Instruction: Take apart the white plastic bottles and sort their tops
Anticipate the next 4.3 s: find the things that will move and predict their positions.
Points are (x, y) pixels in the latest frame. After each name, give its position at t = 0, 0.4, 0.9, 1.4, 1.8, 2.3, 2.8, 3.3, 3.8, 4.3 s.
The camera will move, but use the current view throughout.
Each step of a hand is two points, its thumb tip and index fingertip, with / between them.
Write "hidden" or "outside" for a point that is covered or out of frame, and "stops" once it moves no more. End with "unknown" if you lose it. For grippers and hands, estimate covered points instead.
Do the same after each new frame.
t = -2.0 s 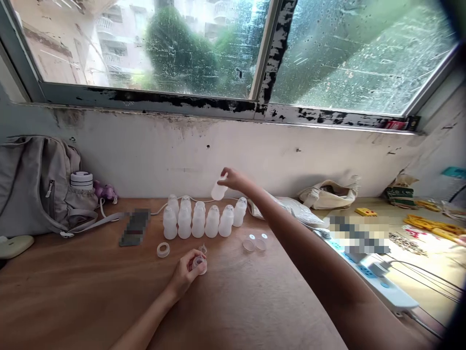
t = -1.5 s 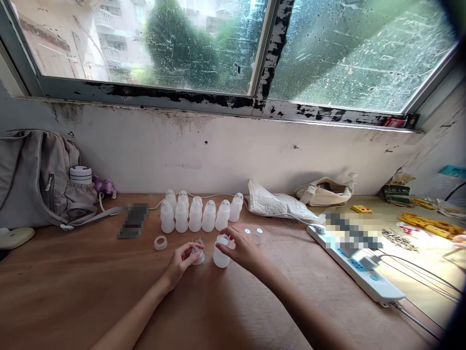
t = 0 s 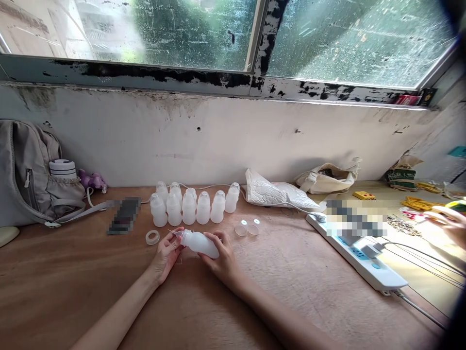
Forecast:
white plastic baby bottle: (202, 244) (201, 245) (201, 245) (200, 246) (200, 247) (200, 247) (201, 245) (200, 247) (196, 252) (205, 256)
left hand: (181, 236)/(182, 227) (183, 238)/(184, 229) (183, 243)/(182, 226) (183, 242)/(180, 226) (182, 242)/(180, 227) (180, 241)/(180, 227) (183, 238)/(181, 227) (184, 240)/(188, 232) (185, 232)/(191, 226) (203, 233)/(199, 231)
right hand: (203, 253)/(204, 234) (203, 254)/(204, 235) (203, 254)/(203, 235) (202, 256)/(202, 236) (203, 255)/(202, 237) (202, 255)/(202, 237) (203, 254)/(204, 236) (200, 256)/(203, 240) (195, 263)/(199, 243) (197, 275)/(199, 265)

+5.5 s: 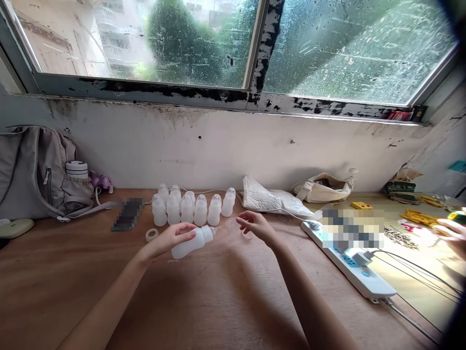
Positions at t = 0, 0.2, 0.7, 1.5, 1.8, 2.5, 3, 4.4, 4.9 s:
white plastic baby bottle: (188, 243) (188, 239) (190, 241) (196, 256) (197, 255) (200, 221) (204, 187) (201, 197) (201, 197)
bottle collar with fitted nipple: (208, 233) (208, 228) (210, 231) (222, 250) (221, 250) (220, 213) (210, 176) hidden hidden
clear plastic bottle cap: (240, 226) (232, 218) (221, 227) (229, 250) (228, 250) (226, 210) (212, 172) (202, 189) (202, 189)
white screw collar ring: (151, 234) (151, 234) (151, 234) (151, 234) (151, 234) (151, 234) (151, 234) hidden (165, 240)
left hand: (195, 235)/(200, 231) (195, 230)/(200, 228) (198, 231)/(203, 228) (198, 232)/(194, 245) (200, 233)/(192, 246) (171, 234)/(174, 232) (169, 238)/(168, 237) (158, 241)/(157, 227) (165, 243)/(166, 232)
right hand: (236, 218)/(236, 220) (239, 208)/(237, 212) (226, 215)/(224, 224) (232, 232)/(225, 250) (231, 232)/(225, 249) (224, 202)/(222, 204) (207, 174)/(209, 171) (191, 239)/(192, 230) (193, 242)/(192, 236)

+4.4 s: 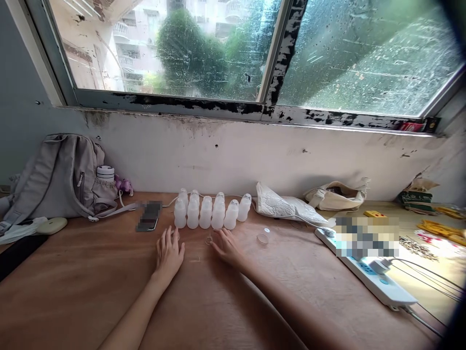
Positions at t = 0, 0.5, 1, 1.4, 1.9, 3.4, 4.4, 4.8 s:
white screw collar ring: hidden (188, 242) (211, 258) (211, 261) (213, 264) (215, 269) (214, 269) (213, 265)
clear silicone nipple: (210, 239) (211, 240) (218, 257) (218, 261) (214, 264) (215, 266) (214, 266) (213, 263)
left hand: (182, 243)/(180, 229) (189, 244)/(189, 234) (213, 265)/(210, 252) (213, 268)/(215, 254) (216, 271)/(217, 258) (214, 263)/(211, 265) (214, 264)/(211, 269) (212, 260)/(211, 258)
right hand: (213, 242)/(213, 233) (214, 244)/(213, 238) (221, 260)/(215, 251) (221, 262)/(217, 250) (215, 261)/(211, 256) (216, 261)/(213, 264) (215, 263)/(214, 268) (215, 259)/(212, 257)

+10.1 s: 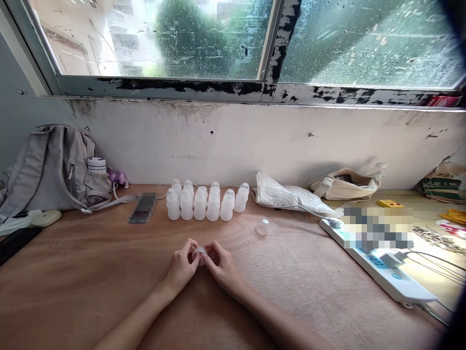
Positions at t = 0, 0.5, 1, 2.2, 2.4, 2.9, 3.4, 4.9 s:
white screw collar ring: (200, 255) (196, 255) (193, 248) (185, 244) (186, 243) (192, 242) (191, 239) (198, 258)
clear silicone nipple: (200, 255) (198, 255) (193, 247) (184, 238) (184, 238) (188, 241) (186, 238) (192, 260)
white plastic baby bottle: hidden hidden hidden (203, 164) (209, 167) (219, 241) (209, 244) (217, 252)
left hand: (200, 254)/(200, 251) (202, 254)/(201, 250) (200, 252)/(199, 240) (187, 239)/(190, 236) (187, 239)/(191, 237) (191, 239)/(191, 237) (186, 236)/(190, 238) (199, 255)/(198, 239)
right hand: (203, 254)/(203, 255) (206, 249)/(206, 251) (209, 222)/(209, 225) (204, 159)/(211, 157) (217, 156)/(220, 157) (217, 242)/(219, 234) (215, 254)/(215, 239) (227, 236)/(225, 246)

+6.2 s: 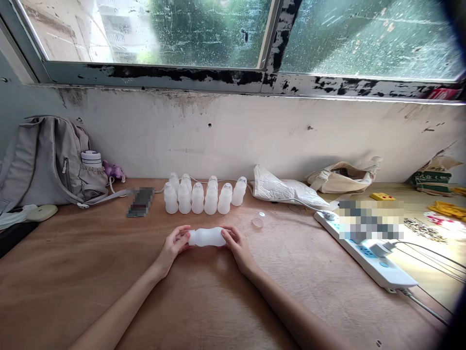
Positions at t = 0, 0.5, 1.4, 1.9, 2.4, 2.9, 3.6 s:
white screw collar ring: (192, 237) (191, 239) (186, 250) (193, 221) (204, 222) (207, 228) (216, 251)
clear silicone nipple: (186, 237) (184, 239) (188, 224) (189, 216) (207, 214) (214, 223) (222, 250)
white plastic baby bottle: (210, 237) (211, 240) (204, 250) (207, 235) (195, 241) (191, 238) (195, 252)
clear plastic bottle cap: (258, 221) (258, 221) (258, 221) (258, 221) (258, 221) (240, 220) (223, 250)
left hand: (192, 236)/(192, 228) (194, 245)/(194, 232) (186, 249)/(188, 249) (188, 238)/(193, 238) (197, 241)/(197, 234) (191, 236)/(191, 234) (195, 248)/(195, 245)
right hand: (224, 232)/(220, 229) (220, 239)/(219, 235) (213, 244)/(214, 248) (208, 252)/(216, 233) (230, 233)/(225, 221) (247, 218)/(247, 217) (225, 238)/(223, 247)

